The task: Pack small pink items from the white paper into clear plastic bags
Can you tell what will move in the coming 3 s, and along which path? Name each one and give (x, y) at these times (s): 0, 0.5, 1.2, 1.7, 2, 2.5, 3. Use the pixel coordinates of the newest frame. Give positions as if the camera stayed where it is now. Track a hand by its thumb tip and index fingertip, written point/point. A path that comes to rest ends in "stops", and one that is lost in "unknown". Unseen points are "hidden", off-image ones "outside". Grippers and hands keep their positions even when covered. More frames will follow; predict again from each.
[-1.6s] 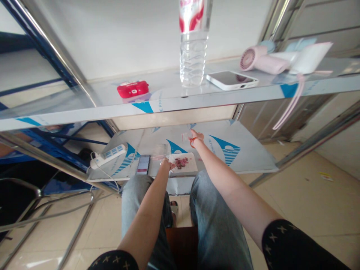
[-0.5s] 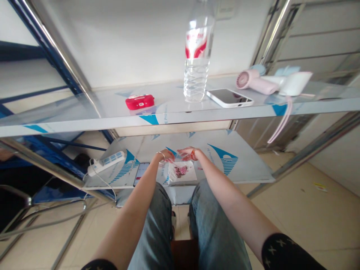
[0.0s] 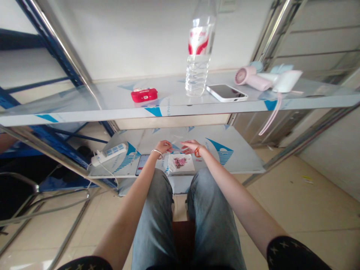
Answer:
right hand: (180, 145)/(180, 145) (182, 156)/(181, 157) (182, 153)/(182, 156) (180, 154)/(182, 155) stops

